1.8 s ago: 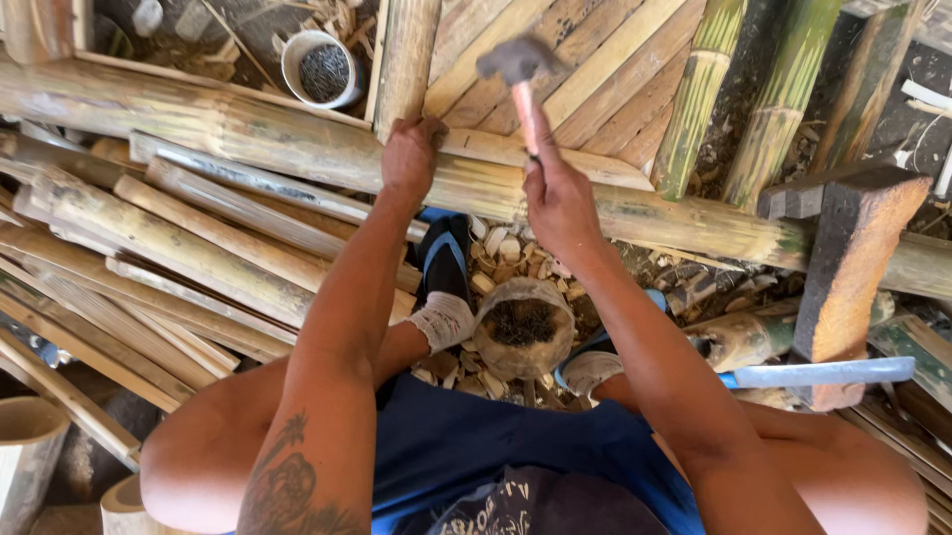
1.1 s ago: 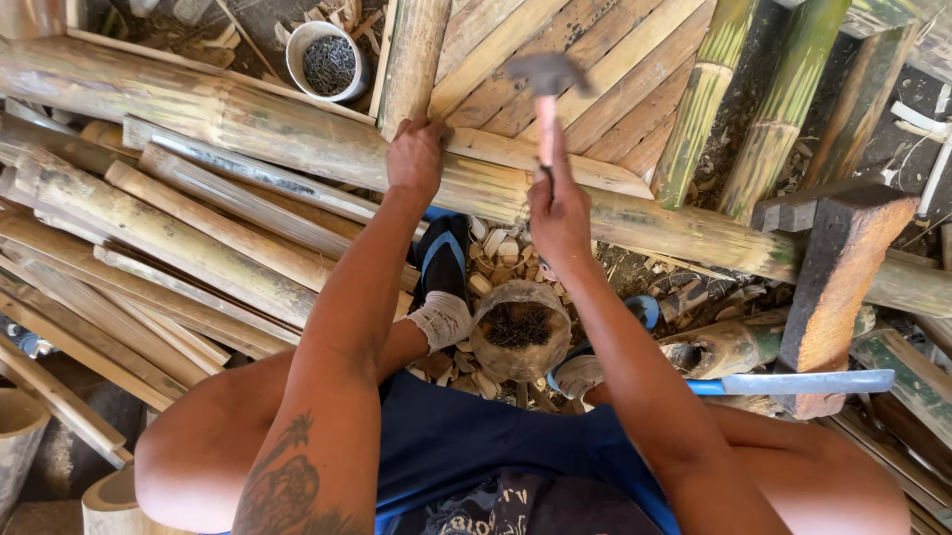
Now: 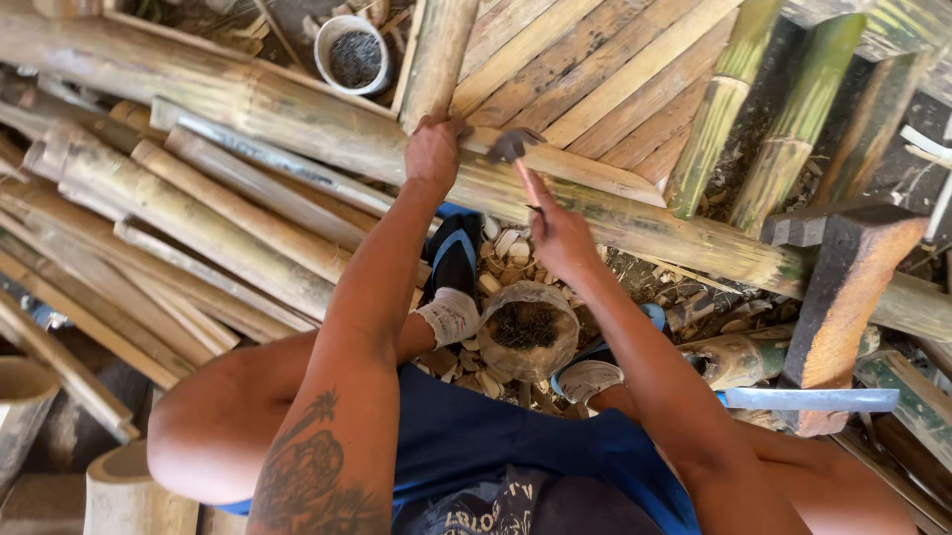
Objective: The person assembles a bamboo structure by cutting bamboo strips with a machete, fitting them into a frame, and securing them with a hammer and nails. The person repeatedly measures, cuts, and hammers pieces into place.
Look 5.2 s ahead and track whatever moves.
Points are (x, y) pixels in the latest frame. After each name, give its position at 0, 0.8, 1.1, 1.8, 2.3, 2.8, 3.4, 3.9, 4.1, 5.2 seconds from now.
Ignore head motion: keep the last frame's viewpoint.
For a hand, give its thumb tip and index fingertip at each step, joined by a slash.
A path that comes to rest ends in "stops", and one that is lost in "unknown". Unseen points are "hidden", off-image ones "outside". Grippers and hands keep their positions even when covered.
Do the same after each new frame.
claw hammer: (527, 181) (531, 175) (575, 235) hidden hidden hidden hidden hidden hidden hidden
speckled yellowish bamboo strip: (190, 220) (190, 220) (190, 220) (190, 220) (158, 149) (187, 147) (567, 8) outside outside (829, 38)
left hand: (454, 138)/(469, 128) (454, 143)/(473, 123) (487, 129)/(496, 108) (358, 71)/(353, 64) (246, 141)/(188, 127) (228, 145)/(212, 134) (531, 72)/(550, 28) (591, 2)/outside (593, 4)/outside (654, 33)/outside
right hand: (537, 222)/(541, 177) (534, 206)/(535, 154) (578, 250)/(582, 245) (457, 175)/(450, 163) (390, 125)/(380, 113) (431, 138)/(423, 128) (602, 85)/(586, 90) (670, 27)/(658, 44) (673, 20)/(658, 44) (786, 264)/(780, 262)

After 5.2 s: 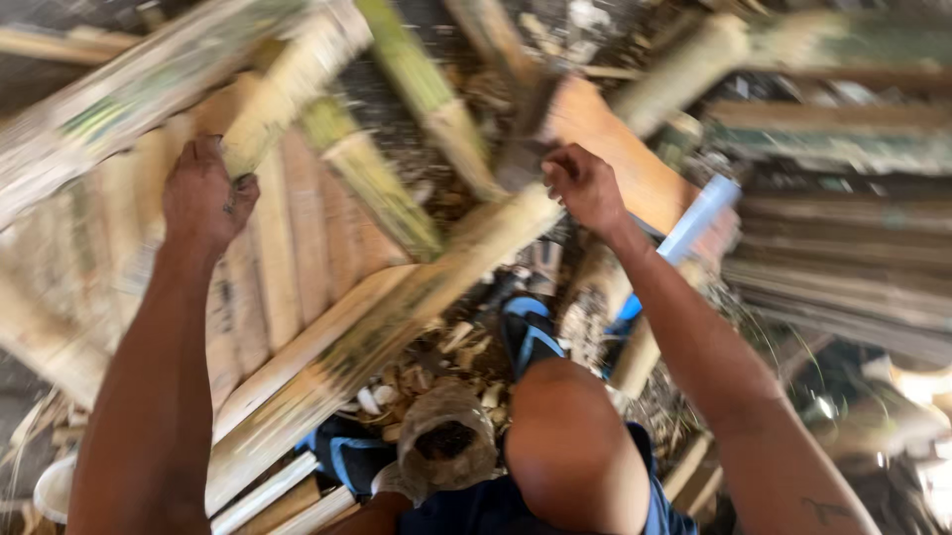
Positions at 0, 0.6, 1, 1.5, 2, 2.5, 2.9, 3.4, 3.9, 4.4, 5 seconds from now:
speckled yellowish bamboo strip: (238, 149) (624, 97) (629, 105) (629, 112) (625, 107) (626, 99) (606, 93) (600, 92) (599, 92) (588, 85) (580, 85)
machete with blue handle: (680, 241) (673, 246) (783, 173) (839, 191) (825, 183) (708, 175) (874, 180) (793, 159) (715, 162) (728, 161) (707, 173)
left hand: (249, 183)/(225, 144) (683, 145)/(635, 100) (671, 160)/(630, 105) (675, 161)/(644, 112) (673, 160)/(633, 116) (672, 157)/(623, 103) (645, 139)/(583, 93) (646, 126)/(574, 79) (643, 128)/(567, 86) (632, 120)/(552, 86) (630, 116)/(548, 95)
right hand: (549, 167)/(549, 166) (632, 289)/(655, 288) (721, 251)/(749, 234) (748, 255)/(778, 241) (743, 255)/(765, 241) (677, 256)/(692, 240) (771, 240)/(807, 223) (725, 216)/(738, 208) (672, 224)/(685, 220) (681, 223)/(686, 220) (664, 227)/(673, 221)

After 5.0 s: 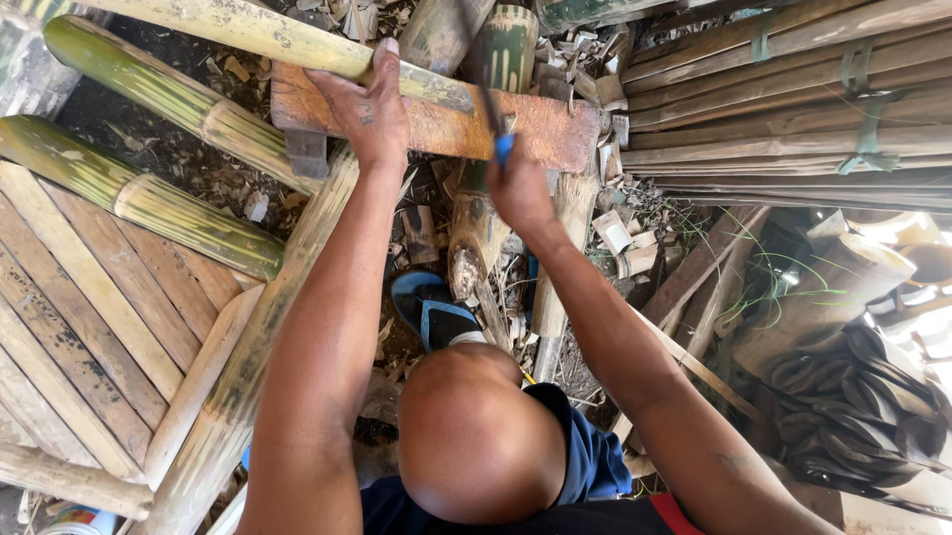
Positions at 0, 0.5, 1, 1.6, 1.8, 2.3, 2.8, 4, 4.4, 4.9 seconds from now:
speckled yellowish bamboo strip: (309, 46) (289, 141) (315, 164) (39, 275) (8, 279) outside outside (98, 273) (414, 217) (459, 199)
machete with blue handle: (488, 89) (475, 91) (487, 117) (197, 154) (212, 178) (231, 183) (232, 174) (228, 162) (501, 79) (851, 36)
left hand: (387, 55)/(300, 67) (378, 112)/(319, 132) (340, 118)/(330, 143) (59, 305)/outside (17, 314)/outside (4, 309)/outside (18, 254)/outside (135, 256)/(64, 223) (429, 210)/(404, 171) (473, 178)/(471, 156)
right hand: (503, 157)/(512, 145) (473, 169)/(473, 178) (477, 179)/(477, 187) (282, 238)/(299, 232) (286, 259)/(297, 255) (298, 260)/(303, 256) (291, 252)/(300, 249) (305, 252)/(314, 245) (509, 194)/(521, 174) (589, 124)/(615, 108)

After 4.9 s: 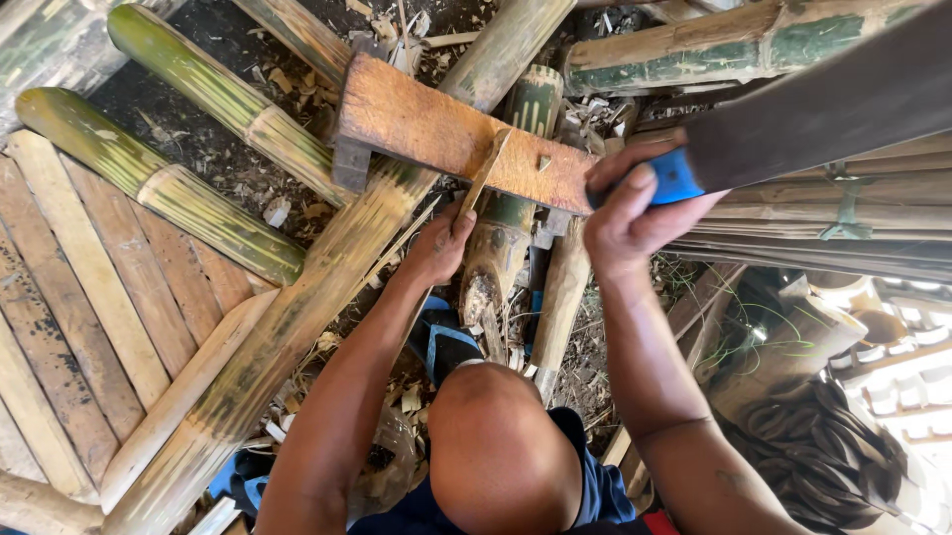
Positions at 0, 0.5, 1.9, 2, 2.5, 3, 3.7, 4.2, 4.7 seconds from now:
speckled yellowish bamboo strip: (458, 223) (461, 222) (457, 220) (461, 231) (306, 276) outside outside outside outside
machete with blue handle: (803, 119) (684, 48) (520, 52) (521, 65) (430, 123) (224, 211) (249, 190) (252, 193) (256, 195)
left hand: (475, 204)/(472, 185) (478, 201)/(471, 194) (468, 231)/(442, 203) (478, 236)/(447, 204) (336, 272)/(298, 224) outside (19, 257)/outside (12, 264)/outside (3, 287)/outside
right hand: (592, 165)/(614, 154) (636, 128)/(640, 124) (530, 141)/(554, 129) (527, 153)/(547, 142) (458, 214)/(473, 198) (299, 268)/(312, 263) (303, 269)/(308, 261) (302, 272)/(307, 264) (306, 280)/(311, 269)

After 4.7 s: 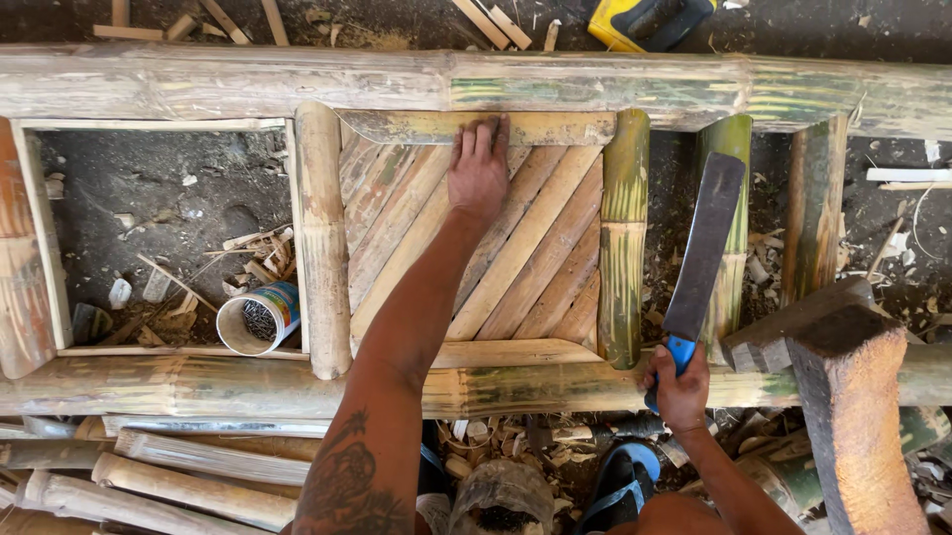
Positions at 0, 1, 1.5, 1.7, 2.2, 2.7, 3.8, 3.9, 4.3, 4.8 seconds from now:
speckled yellowish bamboo strip: (479, 128) (596, 227) (753, 492) (751, 491) (748, 499) (752, 493) (733, 465) (732, 462) (735, 460) (742, 494)
machete with blue handle: (701, 267) (733, 272) (947, 462) outside outside outside outside (938, 461) (950, 467) outside
left hand: (497, 153)/(499, 115) (619, 220)/(634, 179) (842, 461)/(820, 479) (824, 449)/(810, 474) (838, 463)/(806, 482) (844, 469)/(816, 493) (825, 463)/(781, 441) (825, 461)/(781, 459) (823, 461)/(787, 454) (831, 457)/(809, 481)
right hand: (658, 347)/(665, 342) (689, 358)/(699, 361) (853, 516)/(890, 519) (885, 529)/outside outside (876, 524)/(889, 527) outside (855, 489)/(873, 499) (855, 494)/(865, 495) outside

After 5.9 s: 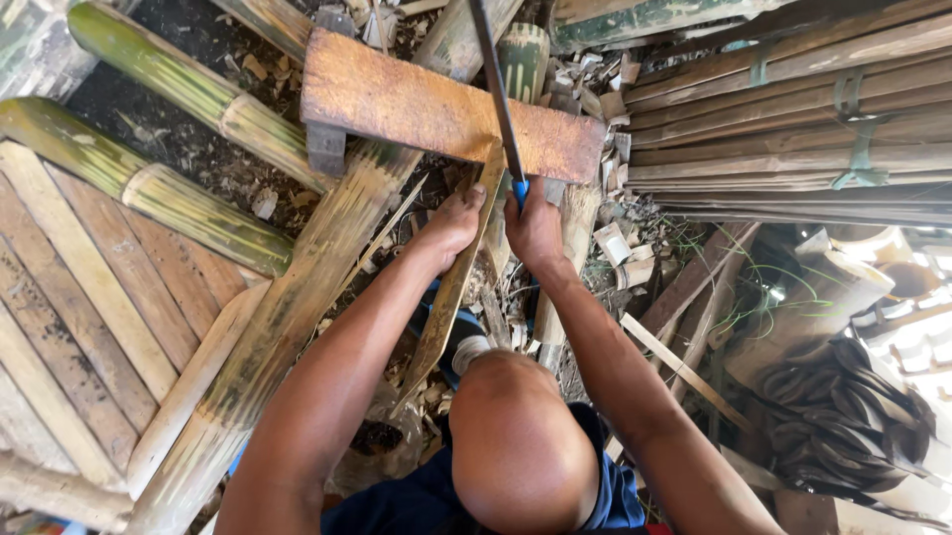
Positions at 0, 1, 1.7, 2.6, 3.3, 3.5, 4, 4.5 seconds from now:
speckled yellowish bamboo strip: (454, 275) (433, 274) (430, 263) (343, 212) (102, 307) outside outside outside
machete with blue handle: (500, 104) (515, 103) (497, 100) (494, 125) (480, 188) stops
left hand: (479, 187)/(490, 211) (462, 199)/(467, 222) (456, 201)/(459, 217) (397, 195)/(405, 168) (177, 271)/(137, 220) (33, 288)/outside outside outside
right hand: (508, 194)/(524, 180) (515, 192)/(531, 186) (508, 185)/(523, 179) (515, 185)/(538, 175) (328, 190)/(321, 165) (186, 241)/(170, 224) (155, 283)/(138, 266) (174, 290)/(158, 272)

